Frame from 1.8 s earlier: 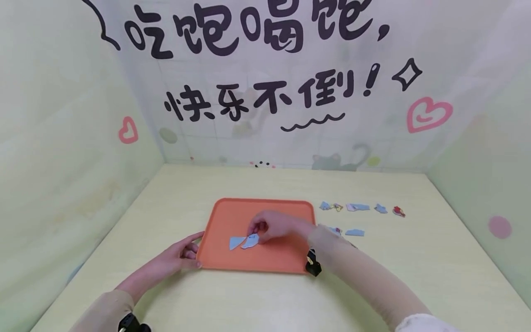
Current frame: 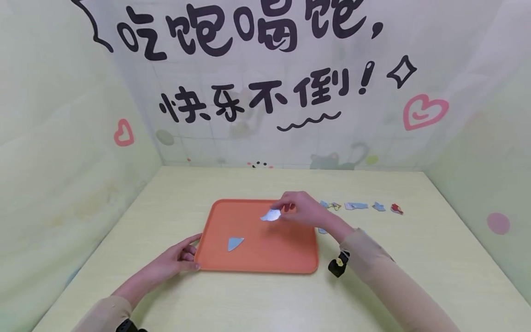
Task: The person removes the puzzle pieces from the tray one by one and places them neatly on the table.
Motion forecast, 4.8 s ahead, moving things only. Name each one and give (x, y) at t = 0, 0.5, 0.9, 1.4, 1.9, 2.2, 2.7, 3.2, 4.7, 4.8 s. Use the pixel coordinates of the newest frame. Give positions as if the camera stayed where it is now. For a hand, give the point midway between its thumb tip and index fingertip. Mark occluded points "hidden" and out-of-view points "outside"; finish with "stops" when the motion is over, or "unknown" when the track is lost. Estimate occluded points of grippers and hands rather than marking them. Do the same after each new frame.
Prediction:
curved light blue puzzle piece: (271, 216) (296, 207) (314, 204) (338, 203) (363, 209) (372, 214) (382, 223) (383, 230) stops
right hand: (266, 213) (290, 206) (308, 204) (332, 203) (356, 207) (365, 213) (376, 221) (377, 228) stops

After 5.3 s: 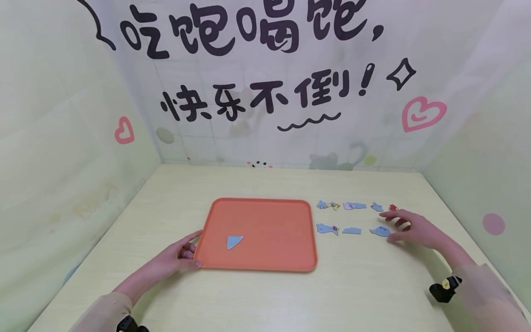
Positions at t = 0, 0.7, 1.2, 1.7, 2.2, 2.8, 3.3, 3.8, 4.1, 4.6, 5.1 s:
triangular light blue puzzle piece: (234, 242) (234, 242) (234, 242) (234, 242) (234, 242) (234, 242) (233, 242) (234, 242) (234, 242) (236, 239) (242, 230)
right hand: (373, 225) (333, 195) (295, 188) (264, 191) (237, 210) (222, 233) (224, 240) (225, 241) (225, 241) (228, 236) (233, 228)

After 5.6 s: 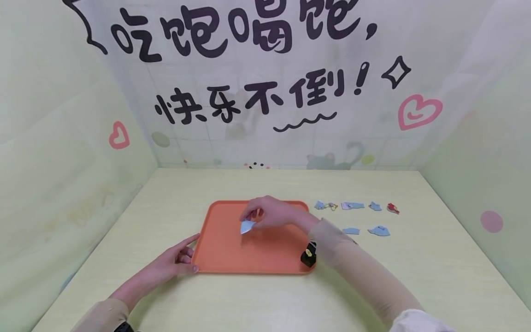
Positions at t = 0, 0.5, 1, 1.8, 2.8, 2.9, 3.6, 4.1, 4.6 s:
triangular light blue puzzle piece: (246, 226) (262, 218) (287, 209) (351, 205) (389, 214) (392, 217) (401, 229) (401, 231) hidden
right hand: (238, 224) (253, 215) (277, 207) (340, 204) (379, 212) (381, 214) (391, 228) (391, 230) unknown

